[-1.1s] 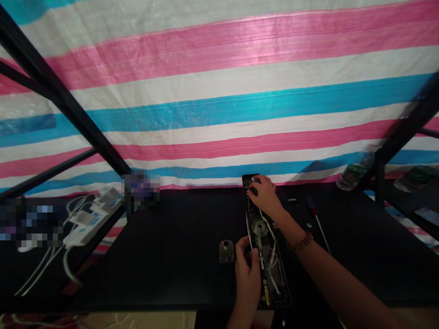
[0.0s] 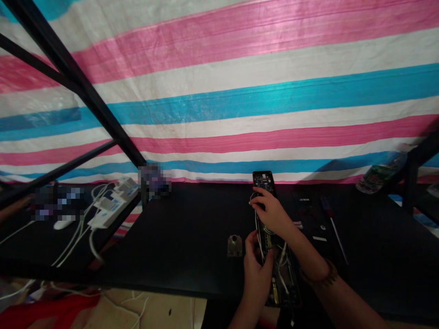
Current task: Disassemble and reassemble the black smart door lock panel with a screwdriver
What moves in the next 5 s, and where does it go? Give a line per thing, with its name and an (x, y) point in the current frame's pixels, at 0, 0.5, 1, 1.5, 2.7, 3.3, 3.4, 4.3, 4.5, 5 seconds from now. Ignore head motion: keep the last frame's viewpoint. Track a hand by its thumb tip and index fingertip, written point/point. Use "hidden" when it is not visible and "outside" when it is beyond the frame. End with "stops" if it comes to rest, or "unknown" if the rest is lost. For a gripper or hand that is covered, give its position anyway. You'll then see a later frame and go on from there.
thick white sleeved cable: (283, 253) (283, 253) (277, 245) (272, 241) (290, 221) (220, 248) (205, 244) (214, 249) stops
thin white lock wire: (257, 228) (257, 228) (257, 226) (256, 227) (256, 224) (258, 227) (258, 227) (260, 216) stops
left hand: (271, 250)/(259, 232) (274, 251)/(259, 232) (273, 252)/(260, 232) (273, 251)/(259, 232) (266, 246)/(259, 232) (226, 247)/(232, 271) (213, 242)/(211, 261) (268, 249)/(260, 230) stops
right hand: (256, 204)/(250, 205) (282, 208)/(268, 196) (273, 198)/(267, 193) (273, 191)/(272, 194) (283, 178)/(279, 177) (274, 201)/(268, 191) (296, 200)/(290, 194) (311, 236)/(306, 231) (313, 229)/(307, 225) (273, 230)/(270, 214)

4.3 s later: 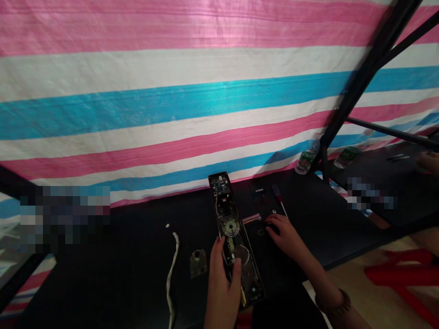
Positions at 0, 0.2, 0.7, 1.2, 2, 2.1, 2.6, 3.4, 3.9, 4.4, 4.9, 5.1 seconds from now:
thin white lock wire: (219, 226) (220, 228) (219, 226) (218, 228) (220, 233) (220, 232) (220, 230) (220, 231) stops
left hand: (231, 258)/(222, 240) (231, 258)/(222, 238) (229, 258)/(220, 238) (229, 259)/(221, 239) (230, 261)/(221, 239) (229, 260)/(221, 239) (227, 257)/(220, 237) (227, 257)/(220, 237) (228, 257)/(218, 239) (227, 257)/(214, 240) (228, 247)/(221, 233) (227, 249)/(220, 234)
right hand: (269, 228)/(264, 224) (269, 221)/(264, 219) (235, 235)/(230, 219) (235, 237)/(229, 229) (230, 230)/(239, 208) (232, 236)/(241, 212) (249, 258)/(242, 253) (265, 238)/(259, 229) (264, 238)/(258, 234) (244, 233)/(241, 225) stops

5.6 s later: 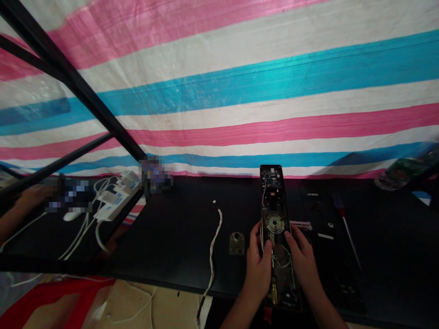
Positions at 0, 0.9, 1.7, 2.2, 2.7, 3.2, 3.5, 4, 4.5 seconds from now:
right hand: (285, 232)/(283, 224) (285, 232)/(282, 224) (285, 232)/(282, 224) (285, 231)/(282, 224) (285, 231)/(282, 223) (285, 231)/(283, 224) (286, 231)/(282, 224) (285, 233)/(282, 225) (324, 266)/(315, 260)

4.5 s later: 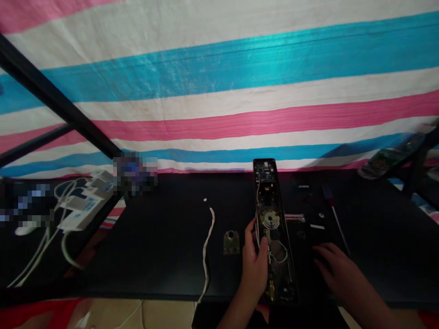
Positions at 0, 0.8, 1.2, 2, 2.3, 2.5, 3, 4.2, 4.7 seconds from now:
thin white lock wire: (257, 220) (257, 217) (256, 217) (254, 213) (255, 212) (255, 211) (257, 211) (258, 208) (258, 208)
left hand: (264, 235)/(257, 221) (263, 233)/(254, 219) (261, 232)/(254, 218) (261, 231)/(256, 217) (262, 233)/(256, 218) (264, 236)/(258, 220) (268, 240)/(275, 242) (270, 238)/(252, 217) (271, 238)/(250, 217)
right hand: (317, 256)/(308, 250) (302, 227)/(294, 225) (270, 217)/(264, 213) (272, 221)/(265, 213) (274, 221)/(266, 208) (276, 215)/(269, 201) (261, 191)/(254, 181) (257, 179)/(257, 180) (257, 180)/(256, 180)

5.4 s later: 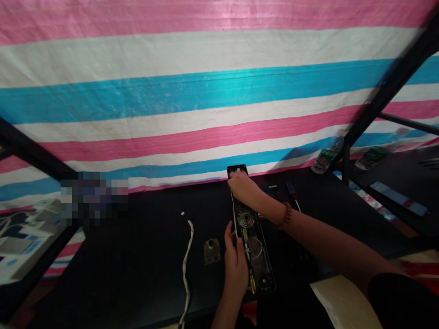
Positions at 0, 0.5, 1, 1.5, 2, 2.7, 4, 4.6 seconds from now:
right hand: (232, 186)/(230, 189) (233, 185)/(232, 187) (235, 186)/(231, 187) (235, 204)/(235, 206) (238, 202)/(236, 204) (238, 203)/(235, 205) (238, 206)/(236, 207) (238, 203)/(234, 200)

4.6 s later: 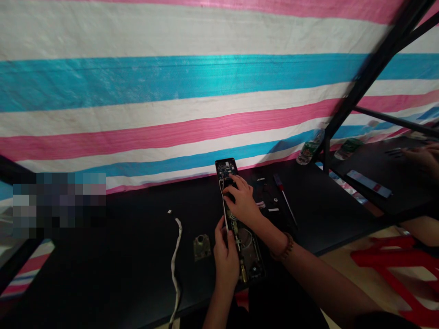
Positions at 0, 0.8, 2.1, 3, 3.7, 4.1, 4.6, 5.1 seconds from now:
black smart door lock panel body: (238, 220) (238, 220) (239, 219) (239, 219) (239, 219) (227, 223) (233, 222) (241, 222)
small metal plate with round hole: (202, 247) (202, 247) (205, 244) (240, 217) (238, 216) (222, 220) (231, 218) (240, 218)
black lock cover plate with stickers: (274, 214) (274, 214) (274, 214) (274, 214) (276, 216) (286, 212) (279, 211) (272, 217)
thin white lock wire: (224, 207) (225, 209) (229, 198) (229, 198) (229, 198) (209, 209) (216, 209) (229, 208)
left hand: (229, 229)/(225, 218) (232, 231)/(224, 218) (206, 239)/(206, 232) (239, 210)/(240, 202) (235, 219)/(227, 206) (230, 236)/(219, 220) (235, 237)/(226, 217) (242, 237)/(232, 218)
right hand: (226, 198)/(223, 195) (229, 200)/(223, 195) (262, 208)/(257, 206) (292, 214)/(287, 211) (288, 245)/(283, 239) (302, 225)/(295, 225) (306, 242)/(300, 247) (300, 264)/(293, 268)

